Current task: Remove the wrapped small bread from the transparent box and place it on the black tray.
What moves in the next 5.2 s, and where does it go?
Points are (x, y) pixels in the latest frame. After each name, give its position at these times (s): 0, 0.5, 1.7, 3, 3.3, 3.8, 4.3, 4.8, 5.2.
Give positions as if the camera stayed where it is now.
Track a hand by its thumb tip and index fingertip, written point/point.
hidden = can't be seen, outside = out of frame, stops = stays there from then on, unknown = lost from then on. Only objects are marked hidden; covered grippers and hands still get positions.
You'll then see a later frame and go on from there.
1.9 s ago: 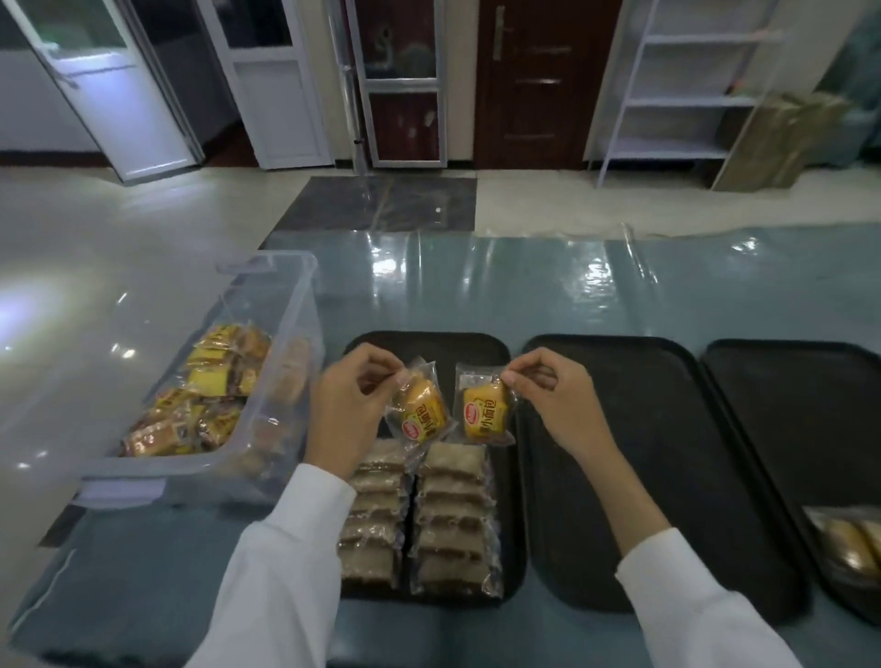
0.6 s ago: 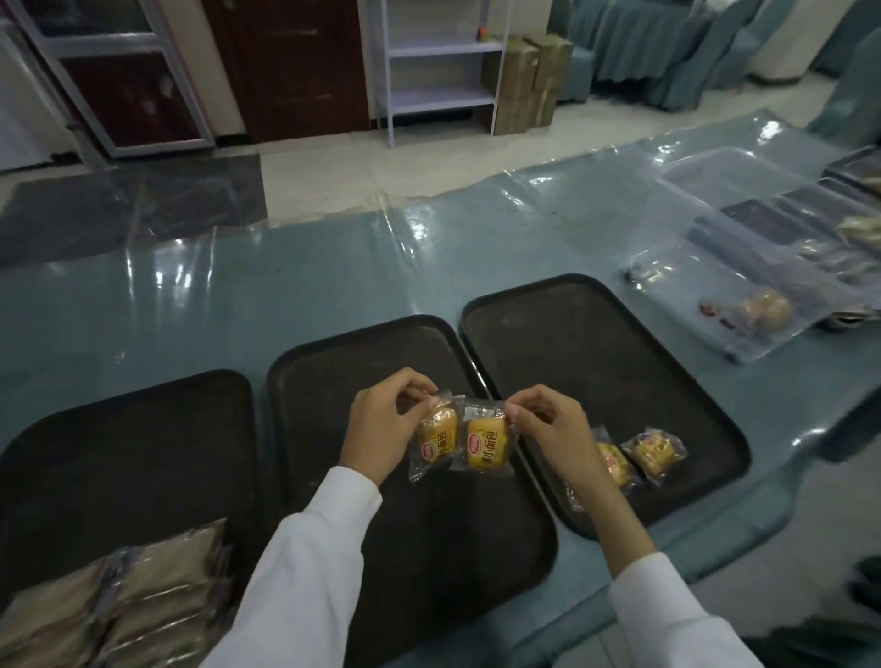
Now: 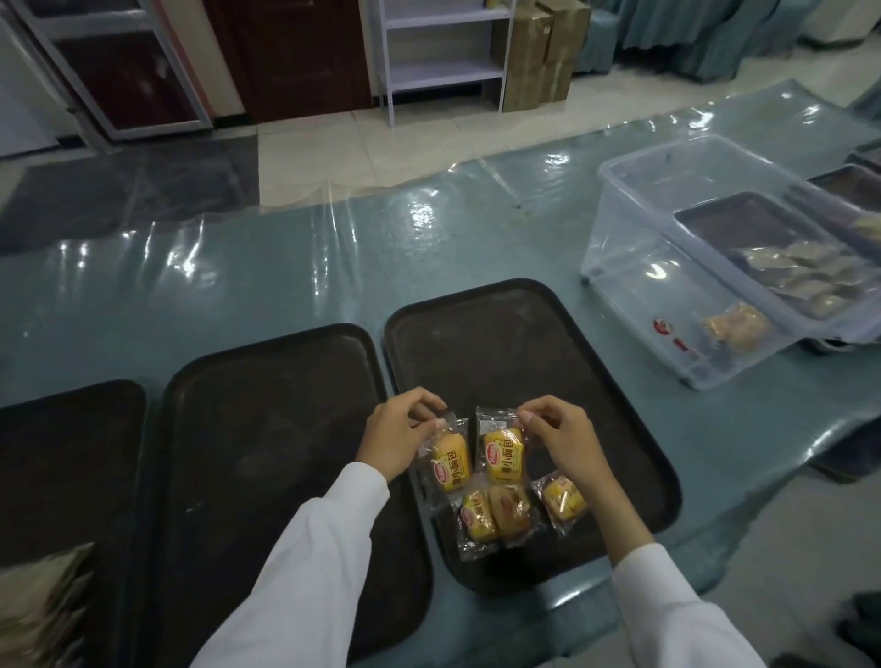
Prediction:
wrapped small yellow bread: (450, 461) (480, 447) (451, 437) (451, 437) (451, 437) hidden hidden hidden hidden
wrapped small yellow bread: (502, 453) (524, 445) (535, 427) (535, 427) hidden hidden hidden hidden hidden
left hand: (442, 425)/(444, 413) (475, 405)/(479, 398) (393, 442)/(404, 435) outside outside outside outside outside outside
right hand: (523, 418)/(518, 416) (538, 402)/(532, 404) (466, 424)/(455, 422) (29, 567)/outside outside outside outside outside outside

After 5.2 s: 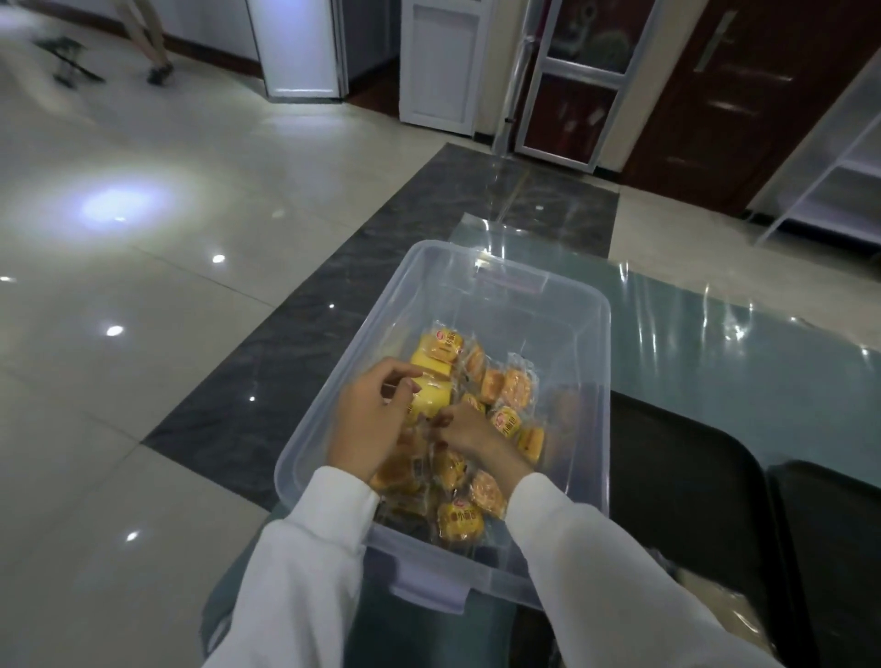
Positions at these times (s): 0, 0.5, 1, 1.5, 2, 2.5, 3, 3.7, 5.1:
wrapped small yellow bread: hidden hidden (438, 423) (418, 409) (400, 398) (438, 409) (432, 415) (404, 407) (670, 442)
left hand: (407, 380)/(423, 375) (421, 389)/(431, 383) (444, 413)/(440, 395) (407, 383)/(407, 378) (384, 377)/(391, 373) (424, 387)/(421, 370) (425, 387)/(421, 378) (384, 384)/(382, 386) (642, 389)/(634, 378)
right hand: (420, 434)/(423, 435) (443, 407)/(453, 402) (443, 387)/(448, 393) (450, 419)/(448, 426) (447, 446)/(437, 438) (454, 395)/(457, 394) (442, 375)/(438, 374) (447, 408)/(444, 414) (775, 412)/(776, 417)

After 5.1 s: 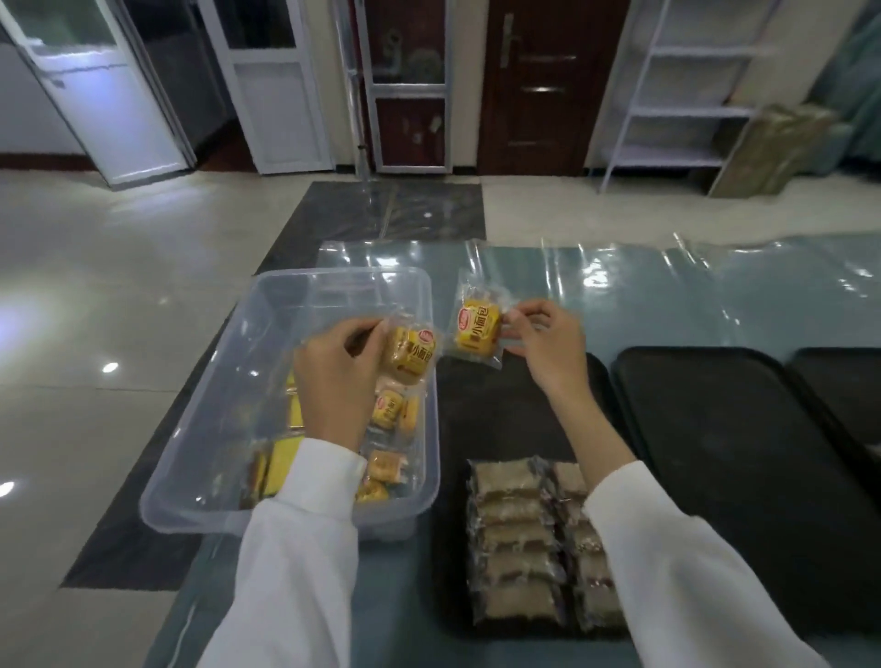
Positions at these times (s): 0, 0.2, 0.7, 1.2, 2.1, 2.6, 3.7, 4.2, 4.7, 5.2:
wrapped small yellow bread: (410, 351) (515, 364) (757, 459) (775, 466) outside outside outside outside outside hidden
wrapped small yellow bread: (476, 326) (581, 345) (800, 460) (825, 488) outside outside outside outside outside hidden
left hand: (388, 323)/(386, 318) (499, 331)/(490, 320) (737, 422)/(729, 409) (756, 430)/(754, 425) outside outside outside (880, 481)/outside (775, 468)/(780, 464) (678, 445)/(685, 439)
right hand: (512, 310)/(514, 314) (623, 332)/(623, 334) (856, 456)/(854, 456) (877, 493)/(874, 492) outside outside outside outside (872, 480)/(864, 479) (740, 447)/(732, 451)

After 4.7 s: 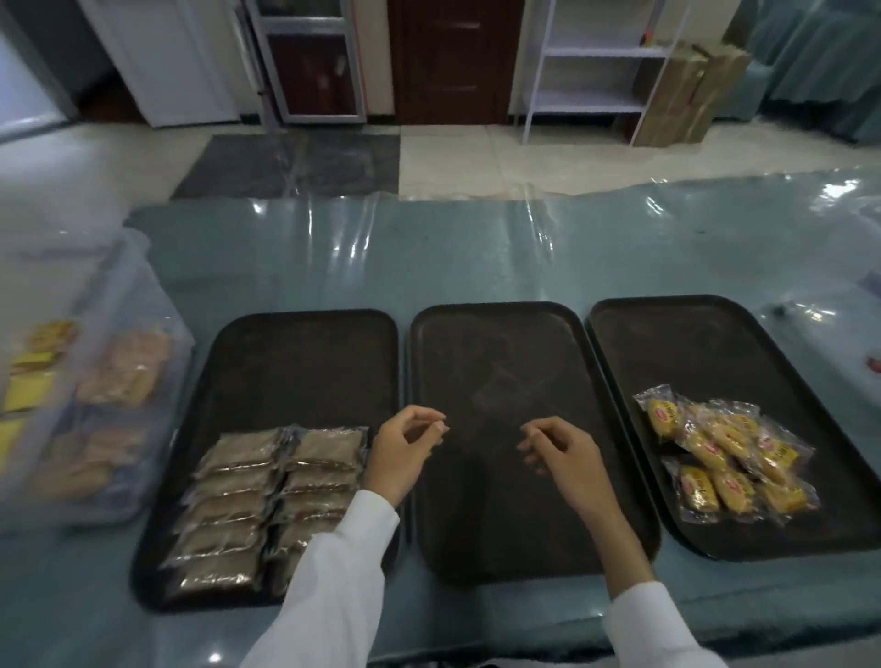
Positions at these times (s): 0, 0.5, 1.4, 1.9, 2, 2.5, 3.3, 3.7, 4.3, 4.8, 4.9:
wrapped small yellow bread: hidden hidden (136, 387) (136, 387) (136, 387) (138, 382) (22, 377) outside outside outside outside
left hand: (438, 427)/(443, 422) (298, 413)/(303, 406) outside (60, 373)/(69, 363) (80, 389)/(90, 380) (125, 391)/(121, 394) outside outside outside outside outside
right hand: (531, 432)/(523, 432) (395, 408)/(381, 413) (45, 365)/(36, 369) (57, 324)/(49, 329) (65, 320)/(59, 324) (113, 305)/(106, 307) (54, 326)/(42, 329) outside outside outside outside

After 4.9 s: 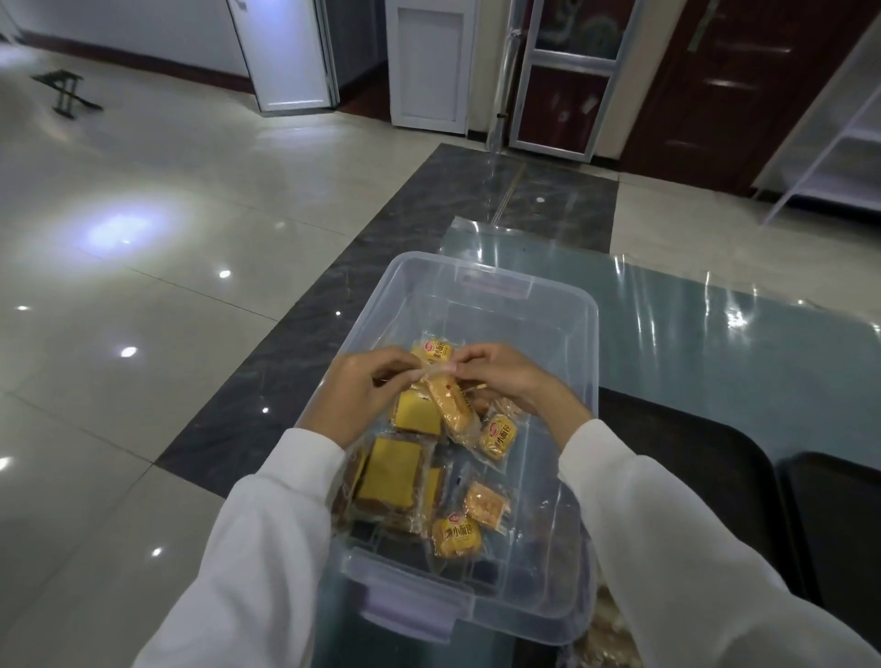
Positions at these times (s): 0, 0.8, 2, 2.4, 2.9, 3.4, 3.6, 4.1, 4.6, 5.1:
wrapped small yellow bread: (449, 402) (404, 408) (409, 410) (404, 416) (400, 411) hidden hidden hidden hidden hidden
wrapped small yellow bread: (467, 372) (467, 372) (470, 382) (460, 381) (439, 383) (434, 392) (431, 400) (438, 384) (425, 390) (413, 413)
left hand: (419, 377)/(424, 364) (398, 384)/(401, 373) (388, 394)/(406, 384) (385, 397)/(396, 388) (374, 395)/(393, 382) (389, 392)/(398, 371) (390, 394)/(403, 374) (393, 370)/(407, 376) (389, 385)/(389, 376) (387, 395)/(387, 380)
right hand: (445, 370)/(445, 366) (475, 347)/(466, 347) (470, 375)/(484, 377) (489, 407)/(490, 400) (471, 421)/(468, 414) (465, 427)/(468, 407) (462, 421)/(467, 413) (464, 412)/(468, 405) (460, 415)/(462, 408) (469, 380)/(466, 376)

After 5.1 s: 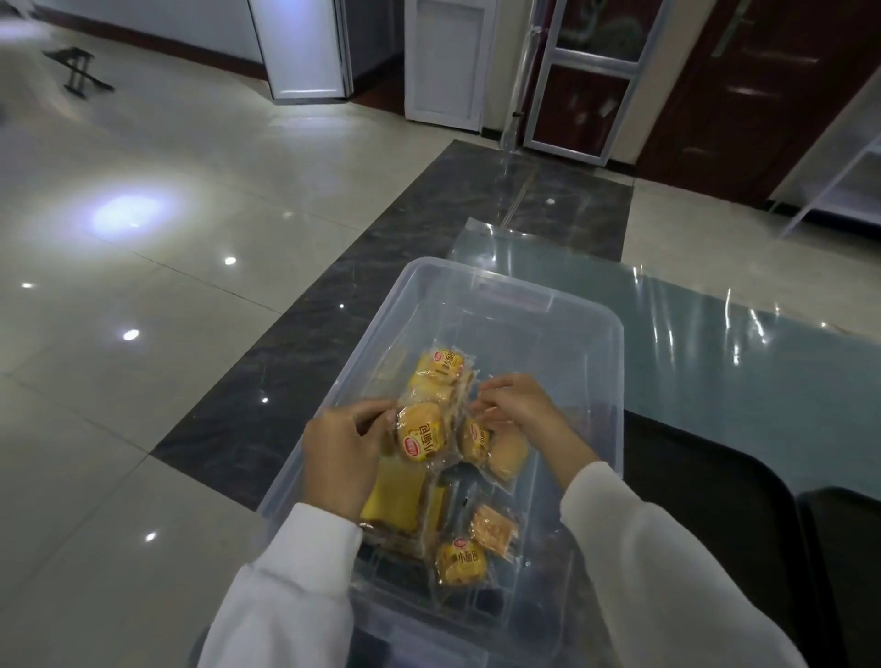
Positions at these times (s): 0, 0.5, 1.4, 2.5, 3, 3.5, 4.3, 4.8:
wrapped small yellow bread: (421, 431) (419, 431) (598, 450) outside outside outside outside outside
wrapped small yellow bread: (443, 365) (443, 365) (680, 384) outside outside outside outside outside
left hand: (395, 414)/(396, 398) (392, 413)/(391, 399) (553, 409)/(561, 392) outside outside outside outside outside
right hand: (481, 397)/(478, 392) (447, 383)/(461, 391) (719, 419)/(711, 418) outside outside outside outside outside

